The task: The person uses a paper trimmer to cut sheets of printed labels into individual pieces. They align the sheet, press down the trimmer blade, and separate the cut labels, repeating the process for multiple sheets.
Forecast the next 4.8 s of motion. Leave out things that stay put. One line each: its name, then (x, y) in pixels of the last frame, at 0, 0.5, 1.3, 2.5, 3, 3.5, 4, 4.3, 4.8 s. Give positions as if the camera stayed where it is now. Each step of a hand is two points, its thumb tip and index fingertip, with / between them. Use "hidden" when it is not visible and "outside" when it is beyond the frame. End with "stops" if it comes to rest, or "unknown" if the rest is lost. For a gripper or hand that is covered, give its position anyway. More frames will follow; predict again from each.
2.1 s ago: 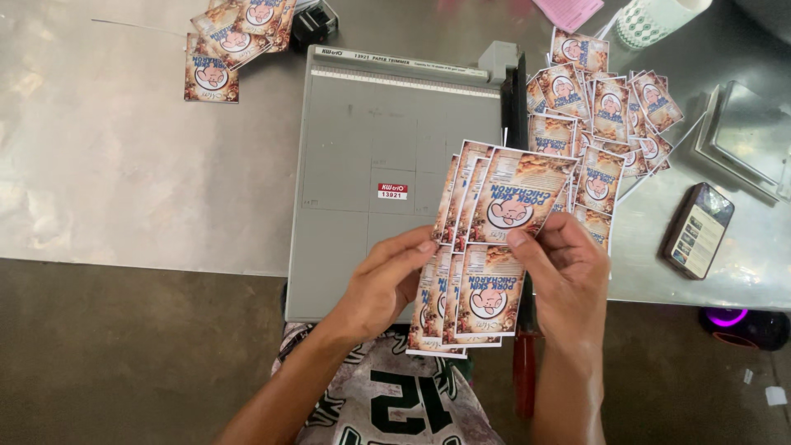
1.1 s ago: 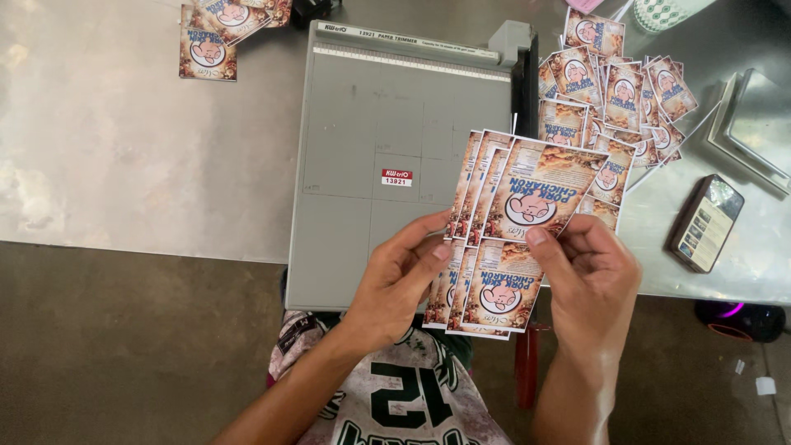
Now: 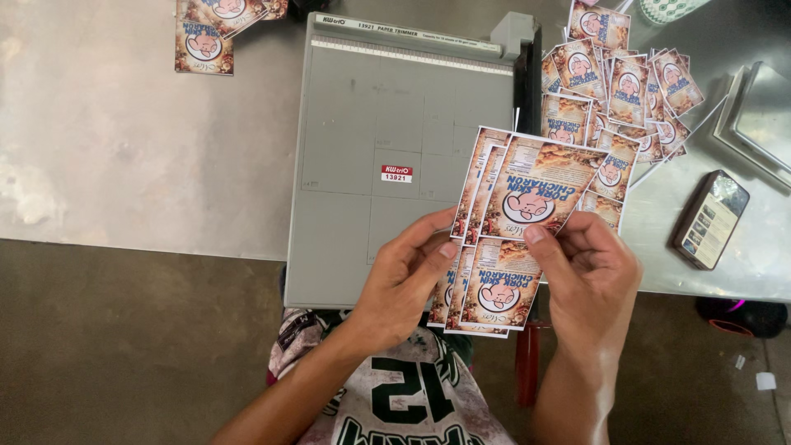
stack of printed label strips: (513, 236) (512, 236) (513, 238) (508, 237) (505, 234) (495, 236) stops
right hand: (535, 230)/(540, 224) (533, 232)/(541, 222) (536, 235)/(547, 229) (527, 238)/(536, 227) (524, 235)/(543, 214) (511, 243)/(532, 230) (507, 240)/(530, 231) (504, 242)/(531, 233) (504, 241)/(527, 238)

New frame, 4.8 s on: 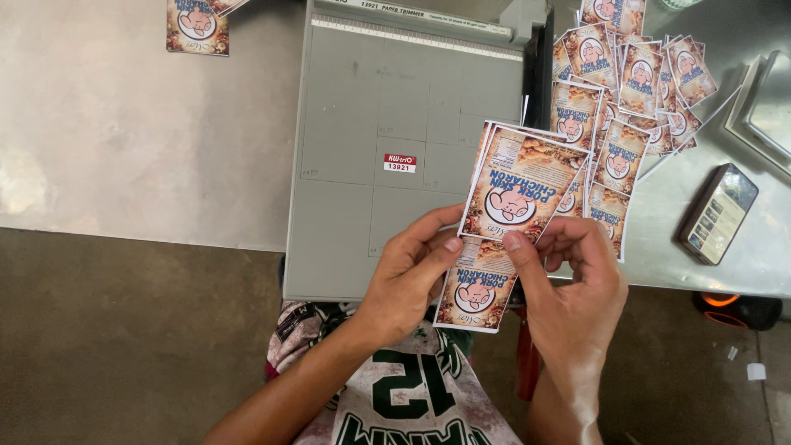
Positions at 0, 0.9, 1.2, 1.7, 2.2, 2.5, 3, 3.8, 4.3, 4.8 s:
stack of printed label strips: (498, 232) (491, 233) (492, 245) (499, 277) (497, 270) (515, 243) (471, 156) (424, 135) (505, 148) (524, 136)
trimmer blade arm with red handle: (535, 225) (535, 225) (535, 225) (535, 225) (535, 225) (535, 225) (535, 225) (593, 246) (599, 230) (574, 233)
left hand: (457, 241)/(475, 214) (465, 250)/(473, 211) (468, 252)/(484, 225) (475, 271)/(497, 251) (474, 263)/(498, 253) (468, 242)/(471, 233) (447, 140)/(442, 133) (393, 120)/(396, 112) (497, 131)/(488, 121) (511, 117)/(510, 106)
right hand: (512, 237)/(537, 234) (502, 233)/(528, 231) (549, 212)/(562, 182) (582, 310)/(526, 175) (536, 235)/(534, 204) (566, 210)/(565, 201) (539, 302)/(574, 270) (560, 227)/(563, 205) (659, 234)/(632, 217) (608, 380)/(600, 317)

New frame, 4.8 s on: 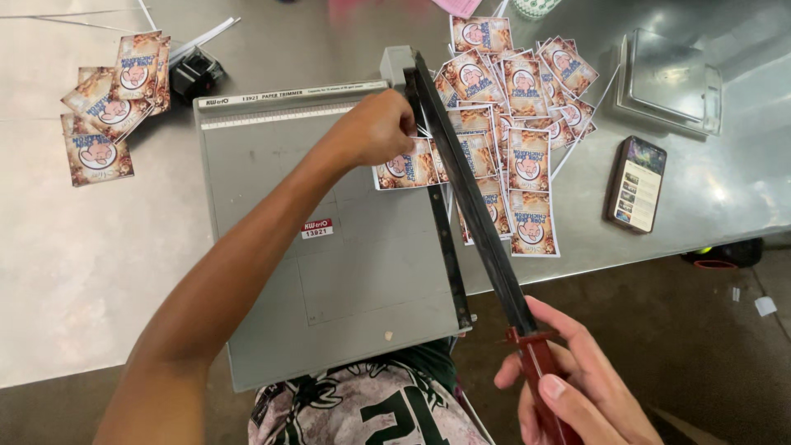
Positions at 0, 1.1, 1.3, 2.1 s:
stack of printed label strips: (425, 162) (422, 159) (419, 161) (396, 153)
trimmer blade arm with red handle: (487, 241) (470, 235) (468, 235) (453, 239)
right hand: (546, 377)/(534, 313) (508, 352)/(505, 310) (503, 351)/(502, 310) (484, 341)/(501, 301)

